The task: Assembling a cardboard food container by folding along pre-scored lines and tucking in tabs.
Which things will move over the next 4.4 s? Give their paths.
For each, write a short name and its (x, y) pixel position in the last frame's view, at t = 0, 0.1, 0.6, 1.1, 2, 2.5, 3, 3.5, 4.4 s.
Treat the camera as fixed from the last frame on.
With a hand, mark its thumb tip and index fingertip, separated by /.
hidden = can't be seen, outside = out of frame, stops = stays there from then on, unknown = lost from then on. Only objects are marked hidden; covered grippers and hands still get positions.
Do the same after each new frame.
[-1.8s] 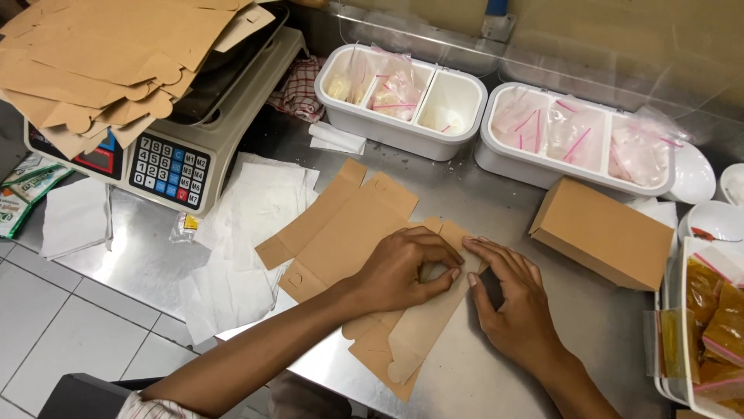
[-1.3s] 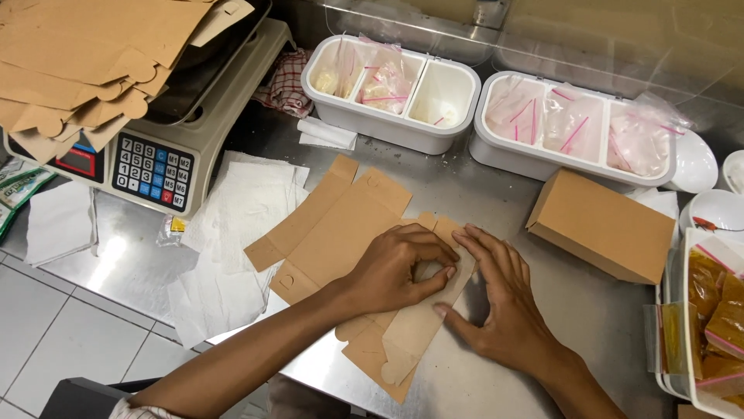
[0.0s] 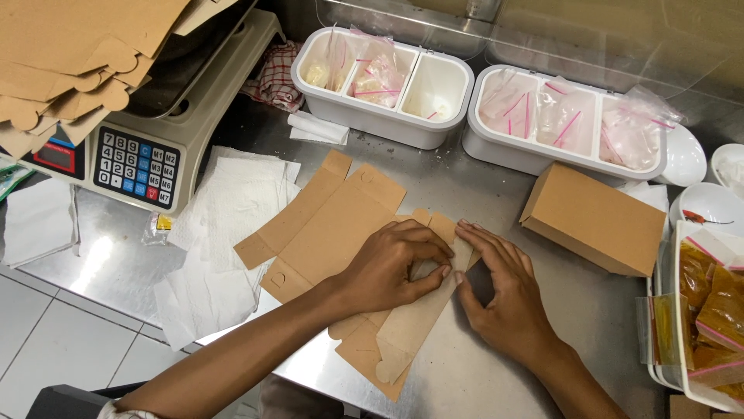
right hand: (460, 277)/(458, 228) (466, 268)/(452, 238) (448, 290)/(444, 238) (423, 318)/(446, 232) (432, 314)/(449, 232) (463, 273)/(453, 234) (450, 286)/(448, 232) (413, 344)/(446, 232) (463, 273)/(456, 230)

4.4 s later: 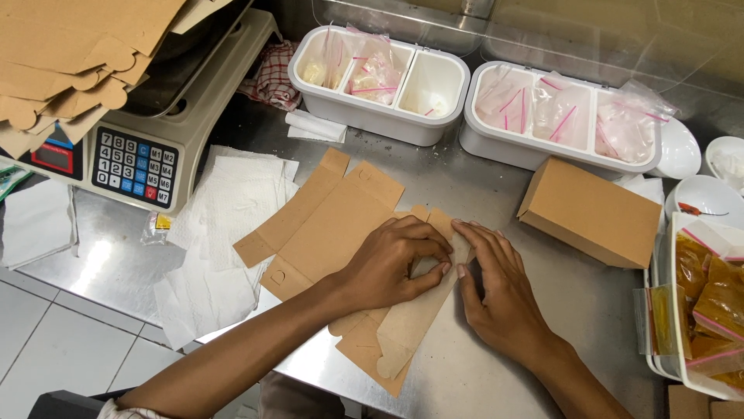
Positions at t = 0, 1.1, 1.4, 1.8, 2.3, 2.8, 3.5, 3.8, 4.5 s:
flat brown cardboard box blank: (351, 255) (351, 255) (351, 254) (352, 256) (360, 274) (405, 221) (386, 233) (388, 231) (384, 250)
left hand: (449, 268)/(452, 264) (449, 268)/(451, 266) (449, 268)/(452, 264) (449, 249)/(448, 249) (360, 172)/(388, 180) (39, 286)/(160, 173) (405, 221)/(396, 210) (445, 295)/(460, 228) (452, 325)/(434, 298)
right hand: (461, 267)/(453, 225) (409, 345)/(444, 226) (426, 304)/(451, 222) (459, 285)/(454, 224) (450, 329)/(448, 323) (516, 268)/(547, 273) (425, 321)/(442, 320) (464, 322)/(491, 338) (488, 310)/(483, 297)

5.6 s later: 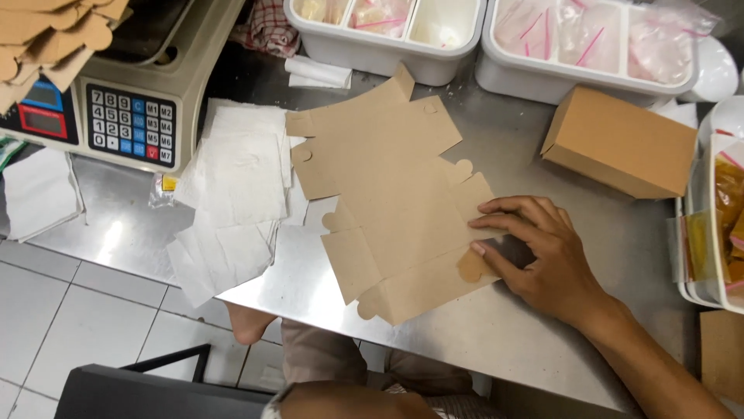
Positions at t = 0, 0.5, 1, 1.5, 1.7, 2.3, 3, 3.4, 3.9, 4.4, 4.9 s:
right hand: (476, 249)/(472, 228) (490, 264)/(467, 221) (476, 252)/(468, 214) (474, 248)/(455, 207) (474, 262)/(456, 217) (484, 284)/(453, 220) (484, 275)/(456, 215) (482, 271)/(457, 211) (481, 270)/(458, 212) (488, 290)/(456, 212) (482, 272)/(459, 210)

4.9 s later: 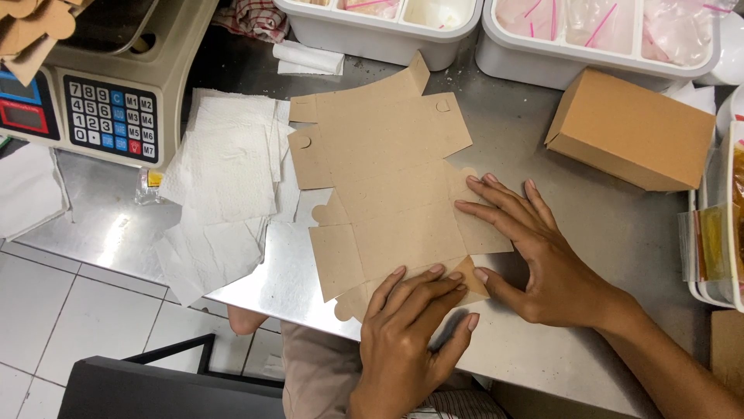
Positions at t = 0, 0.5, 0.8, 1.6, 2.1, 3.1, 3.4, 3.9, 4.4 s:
flat brown cardboard box blank: (386, 192) (385, 191) (385, 192) (387, 202) (386, 208) (397, 204) stops
left hand: (474, 311)/(466, 291) (476, 310)/(466, 291) (475, 311)/(467, 292) (370, 328)/(366, 318) (387, 350)/(380, 322) (403, 324)/(394, 270) (404, 331)/(395, 269) (391, 291)/(390, 260) (403, 322)/(395, 266)
right hand: (479, 270)/(454, 206) (473, 261)/(457, 207) (477, 264)/(456, 208) (479, 281)/(452, 214) (481, 288)/(419, 271) (472, 294)/(411, 298) stops

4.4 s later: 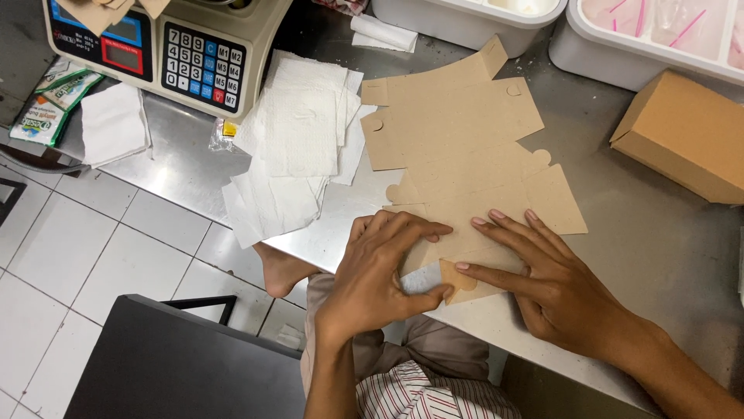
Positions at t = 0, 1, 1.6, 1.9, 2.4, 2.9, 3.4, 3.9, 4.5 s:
flat brown cardboard box blank: (460, 178) (461, 178) (461, 177) (461, 177) (461, 178) (461, 178) (461, 180) (463, 173) (456, 161)
left hand: (452, 288)/(450, 236) (446, 265)/(449, 237) (449, 280)/(452, 239) (454, 298)/(453, 239) (452, 288)/(453, 239) (447, 265)/(450, 236) (436, 289)/(448, 270) (438, 270)/(431, 263) (428, 243)/(409, 251)
right hand: (515, 277)/(461, 268) (516, 276)/(460, 267) (516, 277)/(460, 268) (514, 278)/(460, 269) (514, 278)/(461, 268) (516, 276)/(462, 266) (562, 259)/(541, 263) (592, 235)/(580, 213) (552, 227)/(570, 228)

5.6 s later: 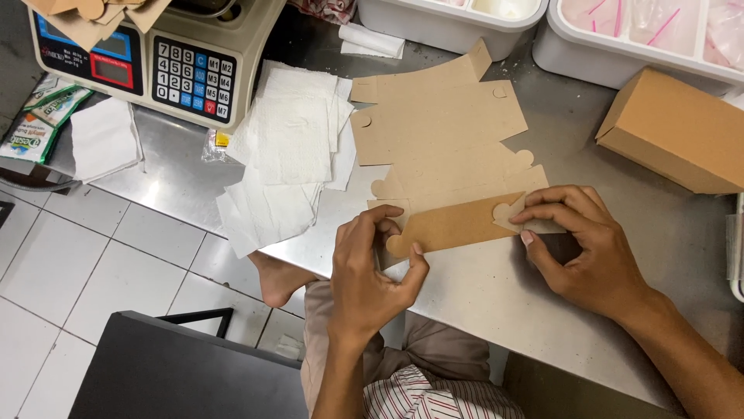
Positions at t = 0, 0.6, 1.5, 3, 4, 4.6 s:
left hand: (416, 246)/(400, 217) (402, 248)/(410, 224) (419, 249)/(430, 245) (467, 272)/(477, 233) (469, 277)/(480, 237) (435, 271)/(431, 209)
right hand: (526, 234)/(516, 223) (531, 224)/(510, 220) (509, 192)/(507, 180) (491, 245)/(477, 195) (502, 218)/(483, 193) (504, 240)/(468, 213)

